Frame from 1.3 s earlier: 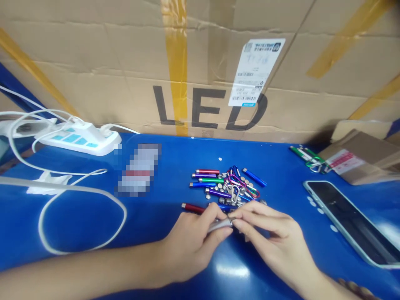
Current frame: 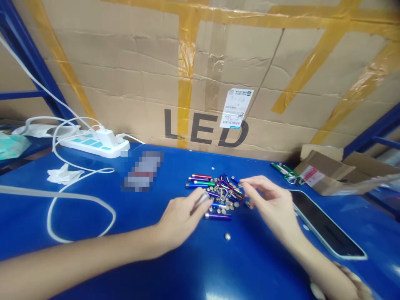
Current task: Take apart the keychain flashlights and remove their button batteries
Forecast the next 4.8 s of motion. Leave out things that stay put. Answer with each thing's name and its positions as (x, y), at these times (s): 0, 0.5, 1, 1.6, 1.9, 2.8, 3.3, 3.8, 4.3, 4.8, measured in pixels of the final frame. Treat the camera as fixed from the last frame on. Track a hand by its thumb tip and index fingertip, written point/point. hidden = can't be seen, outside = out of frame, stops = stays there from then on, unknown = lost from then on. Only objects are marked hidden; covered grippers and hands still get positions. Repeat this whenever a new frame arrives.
silver flashlight barrel: (202, 201) (200, 197) (201, 201) (211, 207) (212, 207) (213, 203) hidden hidden hidden hidden
green keychain flashlight: (278, 169) (278, 169) (278, 169) (278, 169) (278, 169) (278, 169) (278, 169) (278, 169) (276, 176) (271, 175)
silver flashlight end cap: (241, 184) (222, 197) hidden hidden hidden hidden hidden hidden hidden hidden
left hand: (207, 201)/(205, 209) (200, 197)/(215, 197) (197, 200)/(217, 203) (204, 207)/(216, 204) (208, 208)/(216, 203) (206, 206)/(216, 209) (207, 209)/(216, 210) (207, 208)/(215, 209) (208, 212)/(215, 216) (209, 215)/(216, 222)
right hand: (240, 185)/(238, 187) (227, 197)/(221, 197) (223, 256)/(216, 231) (227, 213)/(218, 217) (223, 217)/(215, 220) (266, 176)/(266, 171) (279, 177)/(279, 176) (276, 182)/(273, 179) (273, 182)/(270, 177) (272, 172)/(266, 173)

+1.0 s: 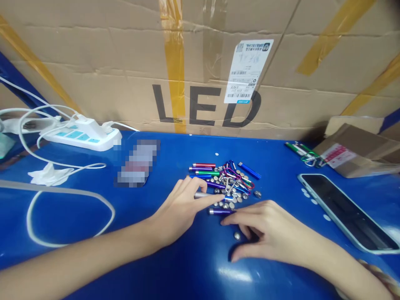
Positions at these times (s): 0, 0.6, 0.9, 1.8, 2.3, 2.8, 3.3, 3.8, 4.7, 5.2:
silver flashlight barrel: (202, 196) (214, 202) (215, 202) (217, 200) hidden hidden hidden hidden hidden hidden
green keychain flashlight: (294, 149) (294, 149) (294, 149) (294, 149) (294, 149) (294, 149) (291, 158) (288, 159) (223, 212) (211, 206)
left hand: (197, 195)/(222, 198) (206, 203)/(220, 198) (211, 204)/(220, 197) (208, 204)/(221, 207) (210, 206)/(220, 207) (210, 205)/(218, 205) (210, 212)/(219, 215) (212, 216)/(221, 222) (218, 217)/(231, 214) (214, 206)/(223, 204)
right hand: (229, 260)/(221, 229) (233, 210)/(223, 213) (229, 214)/(220, 216) (280, 160)/(280, 153) (294, 159)/(293, 157) (291, 165)/(286, 161) (287, 165)/(284, 159) (290, 156)/(282, 157) (246, 211)/(238, 206) (240, 208)/(231, 203)

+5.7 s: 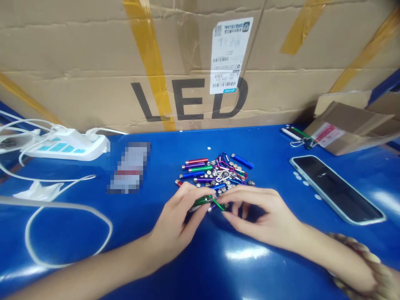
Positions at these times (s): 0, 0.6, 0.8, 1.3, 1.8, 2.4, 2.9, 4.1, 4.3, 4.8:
green keychain flashlight: (201, 201) (192, 210) (198, 201) (202, 207) (195, 199) (197, 205) (203, 205) (193, 216) (200, 217) (202, 208)
green carabiner clip: (218, 204) (211, 202) (209, 199) (214, 207) (216, 191) (216, 210) (218, 206) (221, 204) (222, 198) (231, 204)
left hand: (205, 205)/(215, 195) (205, 204)/(209, 191) (201, 202)/(211, 195) (208, 210)/(216, 199) (202, 197)/(206, 190) (207, 204)/(213, 195) (209, 208)/(217, 202) (212, 213)/(209, 215) (215, 216)/(214, 213) (210, 210)/(217, 198)
right hand: (225, 211)/(218, 205) (226, 200)/(223, 202) (222, 203)/(218, 202) (221, 207)/(215, 204) (231, 200)/(225, 202) (219, 206)/(213, 200) (216, 210)/(206, 193) (223, 204)/(223, 202) (225, 200)/(224, 197) (229, 204)/(225, 210)

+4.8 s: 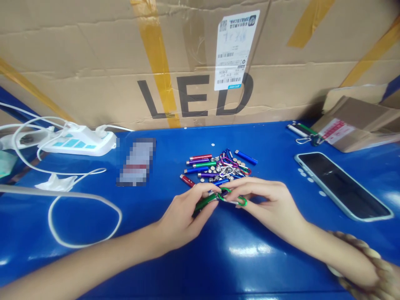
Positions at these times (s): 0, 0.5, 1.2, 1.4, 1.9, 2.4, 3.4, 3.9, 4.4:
green keychain flashlight: (206, 201) (210, 200) (214, 199) (207, 204) (201, 198) (198, 200) (199, 201) (205, 200) (203, 199)
green carabiner clip: (234, 197) (228, 195) (223, 196) (222, 196) (218, 197) (218, 199) (208, 197) (209, 200) (205, 196)
left hand: (213, 203)/(220, 192) (208, 202)/(228, 188) (212, 204)/(229, 191) (215, 206)/(223, 202) (209, 198)/(209, 200) (205, 194)/(204, 195) (208, 195)/(208, 202) (202, 194)/(202, 210) (197, 191)/(195, 207)
right hand: (232, 197)/(228, 203) (224, 202)/(225, 192) (222, 204)/(215, 196) (219, 209)/(213, 200) (219, 205)/(208, 194) (218, 207)/(209, 198) (220, 205)/(209, 190) (214, 208)/(206, 190) (205, 201)/(204, 194)

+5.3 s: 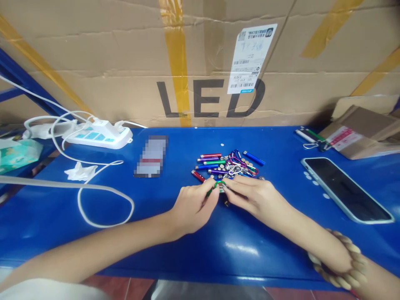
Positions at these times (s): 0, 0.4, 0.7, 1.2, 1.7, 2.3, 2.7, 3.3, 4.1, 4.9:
green keychain flashlight: (211, 190) (217, 188) (217, 190) (219, 189) (227, 186) (224, 184) (215, 180) (237, 192) (255, 205) (255, 205)
green carabiner clip: (220, 184) (230, 173) (234, 162) (235, 162) hidden hidden hidden hidden hidden hidden
silver flashlight with carabiner: (306, 137) (306, 137) (306, 137) (306, 137) (306, 137) (306, 137) (306, 137) (306, 137) (306, 137) (284, 148)
green flashlight's metal end cap: hidden (224, 182) (224, 183) (225, 184) (232, 183) (231, 181) (244, 162) (232, 180) hidden hidden
left hand: (214, 187)/(214, 197) (216, 186)/(222, 183) (219, 189)/(221, 183) (219, 189)/(223, 181) (218, 186)/(227, 186) (220, 184)/(224, 194) (219, 183)/(225, 179) (228, 201)/(242, 201) (232, 216)/(244, 199) (232, 219)/(244, 218)
right hand: (227, 190)/(219, 187) (236, 179)/(225, 173) (237, 173)/(229, 163) (228, 182)/(223, 178) (233, 180)/(229, 181) (232, 177)/(228, 179) (244, 162)/(239, 162) (238, 180)/(233, 181) (285, 148)/(286, 141) (285, 143)/(278, 139)

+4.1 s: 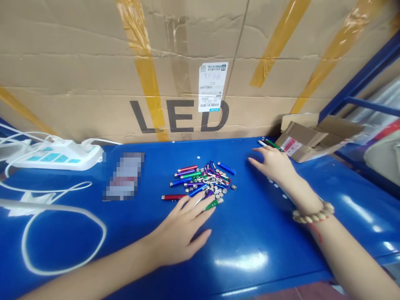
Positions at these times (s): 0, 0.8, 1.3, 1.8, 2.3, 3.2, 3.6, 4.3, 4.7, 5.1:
green keychain flashlight: (212, 205) (212, 205) (212, 205) (212, 205) (221, 216) (219, 208) hidden hidden hidden hidden
silver flashlight with carabiner: (263, 144) (249, 159) (233, 227) (208, 206) (181, 193) (198, 219) (192, 207) (189, 211) (183, 206) (182, 208)
left hand: (208, 230)/(218, 210) (206, 234)/(217, 230) (218, 214)/(216, 195) (208, 210)/(212, 211) (188, 189)/(191, 189) (200, 205)/(207, 190) (197, 202)/(204, 194) (198, 207)/(201, 213) (193, 199)/(191, 204) (193, 202)/(190, 204)
right hand: (250, 158)/(251, 152) (249, 154)/(244, 151) (234, 181)/(234, 179) (225, 196)/(231, 205) (218, 221)/(211, 214) (204, 214)/(202, 211) (210, 198)/(205, 196) (211, 196)/(204, 194) (207, 201)/(201, 200) (207, 200)/(203, 199)

